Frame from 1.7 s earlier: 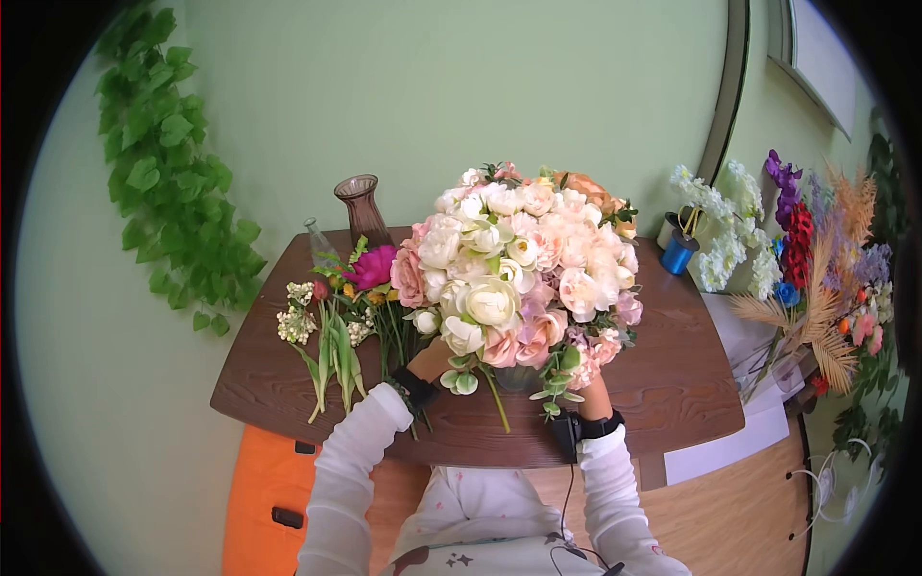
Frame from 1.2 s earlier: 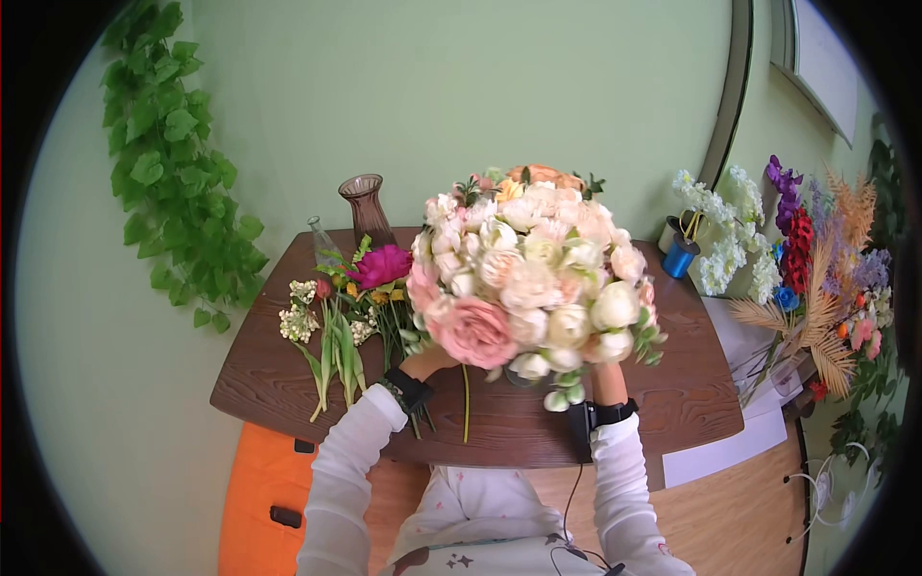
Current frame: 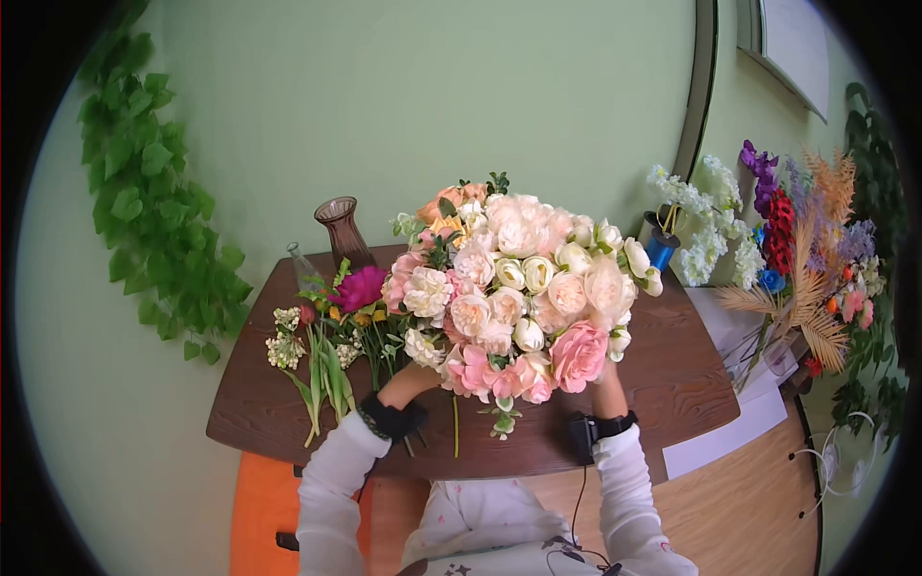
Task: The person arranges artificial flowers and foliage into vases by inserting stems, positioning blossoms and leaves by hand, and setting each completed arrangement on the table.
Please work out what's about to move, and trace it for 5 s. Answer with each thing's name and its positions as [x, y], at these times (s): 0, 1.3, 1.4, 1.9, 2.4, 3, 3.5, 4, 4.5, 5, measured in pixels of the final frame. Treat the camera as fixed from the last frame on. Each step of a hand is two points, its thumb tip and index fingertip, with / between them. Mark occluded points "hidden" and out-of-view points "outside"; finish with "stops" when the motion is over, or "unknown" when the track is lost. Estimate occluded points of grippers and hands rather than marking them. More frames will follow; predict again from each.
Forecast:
left hand: [464, 376]/[474, 353] [539, 282]/[542, 261] [533, 285]/[549, 257] [537, 286]/[550, 254] [524, 289]/[549, 263] [513, 281]/[545, 247] [512, 266]/[544, 242] [538, 266]/[537, 208] [477, 272]/[490, 248] [479, 307]/[493, 268]
right hand: [603, 301]/[595, 289] [583, 305]/[584, 280] [582, 306]/[582, 282] [580, 311]/[573, 284] [577, 303]/[567, 278] [572, 303]/[560, 276] [571, 300]/[560, 275] [573, 297]/[562, 270] [609, 251]/[597, 224] [551, 241]/[554, 237]

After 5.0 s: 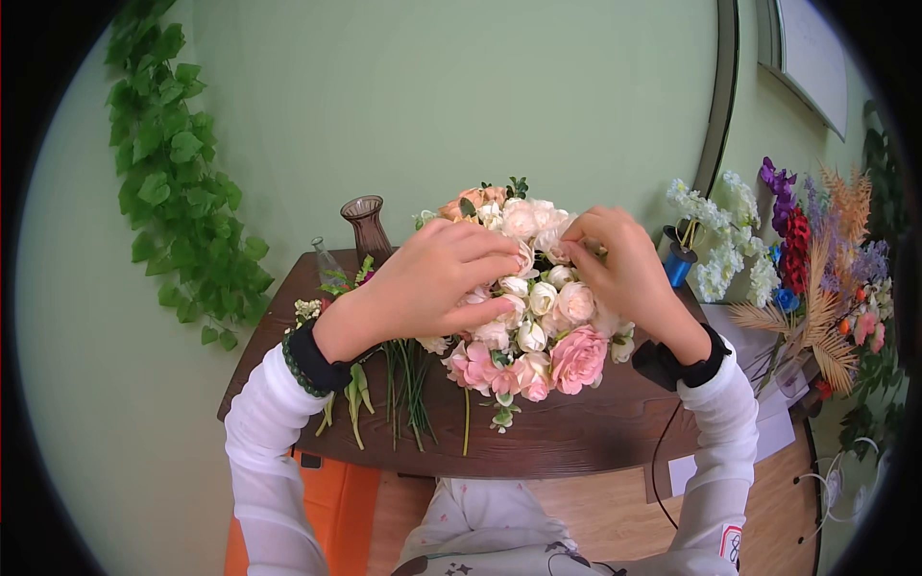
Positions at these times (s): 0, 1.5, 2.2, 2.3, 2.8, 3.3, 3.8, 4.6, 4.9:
left hand: [500, 306]/[515, 269] [522, 224]/[530, 219] [523, 235]/[538, 234] [524, 236]/[536, 234] [524, 235]/[531, 231] [502, 237]/[531, 226] [521, 224]/[527, 206] [484, 252]/[495, 207] [445, 222]/[451, 207]
right hand: [571, 248]/[574, 243] [561, 283]/[551, 246] [565, 316]/[556, 278] [565, 317]/[556, 278] [567, 317]/[556, 274] [570, 309]/[552, 252] [570, 319]/[552, 268] [580, 254]/[574, 228] [563, 255]/[558, 235]

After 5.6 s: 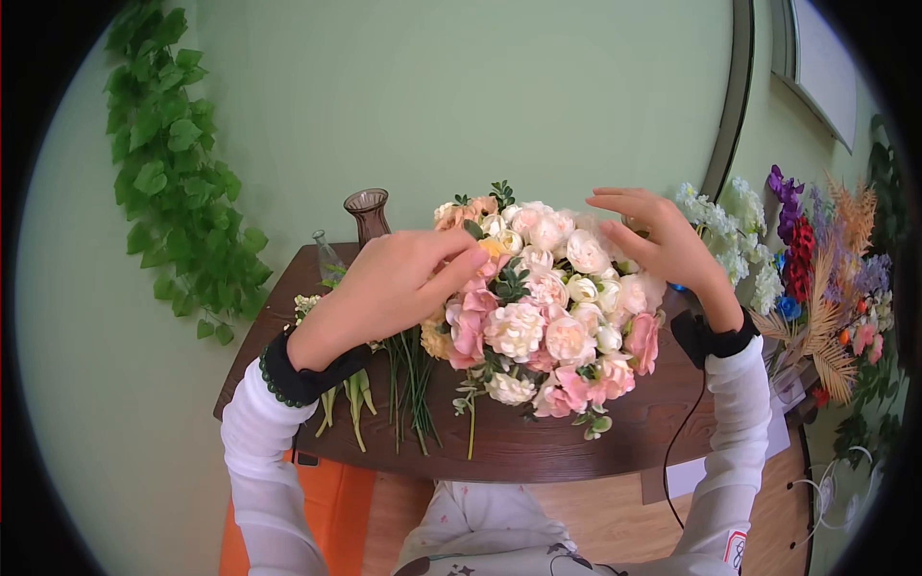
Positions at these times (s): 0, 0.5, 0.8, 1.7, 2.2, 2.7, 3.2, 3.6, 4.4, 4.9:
left hand: [478, 265]/[469, 262] [516, 269]/[530, 260] [518, 263]/[524, 259] [507, 251]/[537, 233] [522, 241]/[529, 230] [516, 246]/[525, 232] [490, 253]/[495, 225] [503, 243]/[507, 227] [506, 229]/[516, 211] [512, 219]/[502, 212]
right hand: [605, 236]/[596, 205] [566, 311]/[555, 240] [565, 310]/[552, 256] [572, 326]/[552, 293] [572, 340]/[549, 285] [568, 343]/[546, 289] [587, 342]/[567, 299] [581, 342]/[561, 299] [571, 342]/[551, 272] [559, 352]/[544, 282]

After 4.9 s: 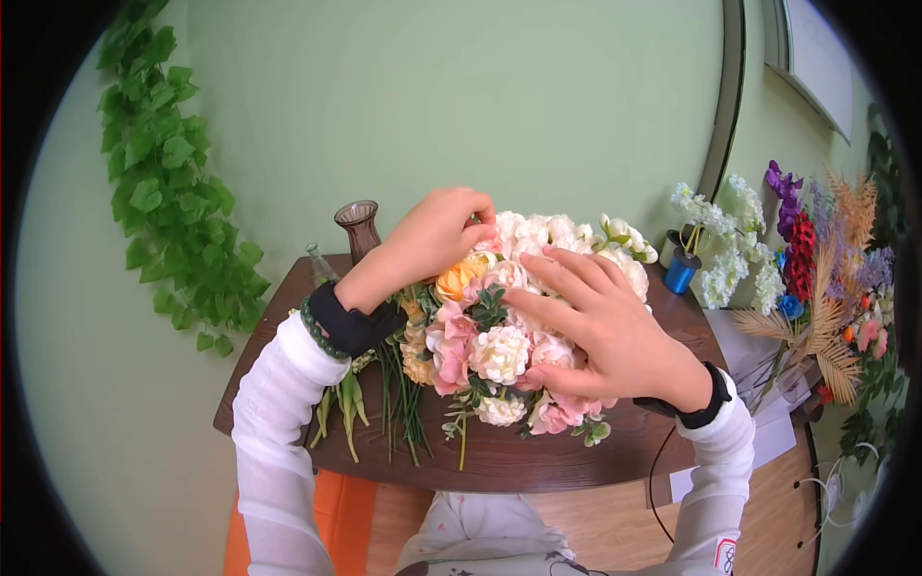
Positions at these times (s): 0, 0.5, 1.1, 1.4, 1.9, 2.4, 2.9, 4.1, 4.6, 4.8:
pink and white flower bouquet in glass vase: [519, 320] [519, 320] [519, 320] [519, 320] [519, 320] [519, 320] [519, 320] hidden [525, 301] [520, 295]
left hand: [493, 230]/[483, 224] [496, 208]/[496, 203] [514, 243]/[530, 235] [519, 234]/[527, 226] [523, 233]/[533, 224] [495, 253]/[499, 245] [471, 233]/[483, 218] unknown
right hand: [537, 368]/[519, 297] [559, 341]/[543, 270] [575, 312]/[561, 262] [576, 315]/[562, 266] [574, 316]/[563, 257] [566, 294]/[576, 230] [623, 240]/[608, 198] [660, 234]/[646, 220] [628, 321]/[606, 303] [591, 333]/[578, 315]

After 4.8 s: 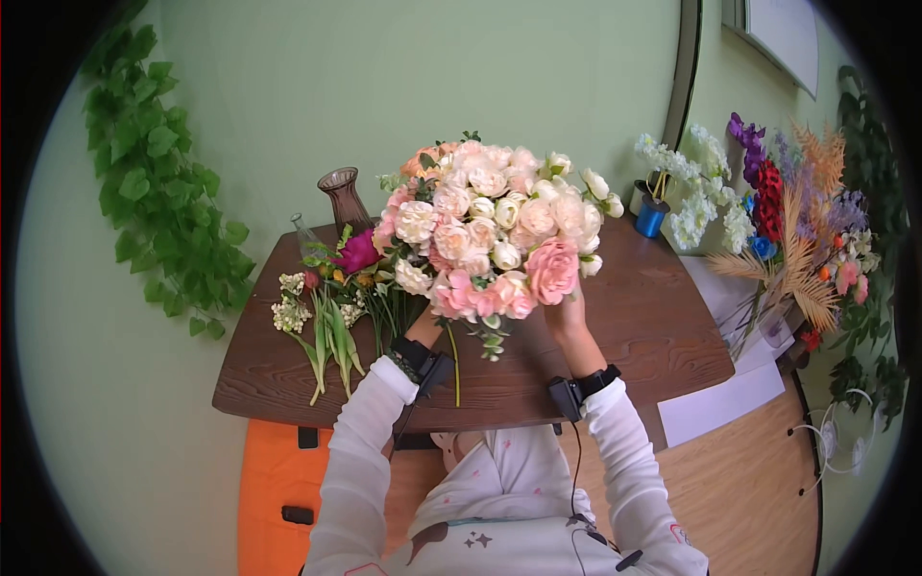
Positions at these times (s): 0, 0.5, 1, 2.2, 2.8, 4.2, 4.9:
pink and white flower bouquet in glass vase: [493, 233] [480, 228] hidden [474, 227] [474, 227] [483, 222] [474, 223]
pale peach flower sprig with long green stem: [454, 346] [454, 346] [454, 346] [446, 336] [441, 340] [707, 153] [660, 119]
right hand: [562, 262]/[549, 248] [511, 295]/[522, 272] [579, 267]/[590, 248] [513, 351]/[513, 333] [474, 375]/[463, 360] [761, 151]/[739, 145] [692, 109]/[670, 123]

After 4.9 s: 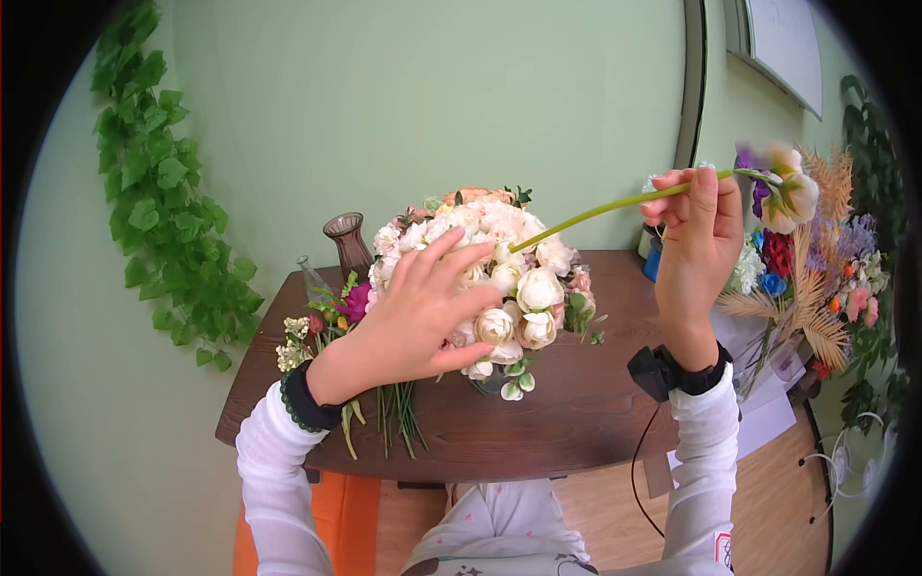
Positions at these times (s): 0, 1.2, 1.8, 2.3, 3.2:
pale peach flower sprig with long green stem: [677, 190] [648, 190] [668, 202] [609, 219] [491, 244]
left hand: [483, 345]/[491, 305] [473, 344]/[481, 296] [455, 354]/[471, 329] [459, 349]/[469, 335] [463, 347]/[463, 339]
right hand: [709, 172]/[685, 186] [609, 191]/[616, 206] [613, 202]/[618, 213] [525, 257]/[520, 253] [470, 269]/[485, 263]

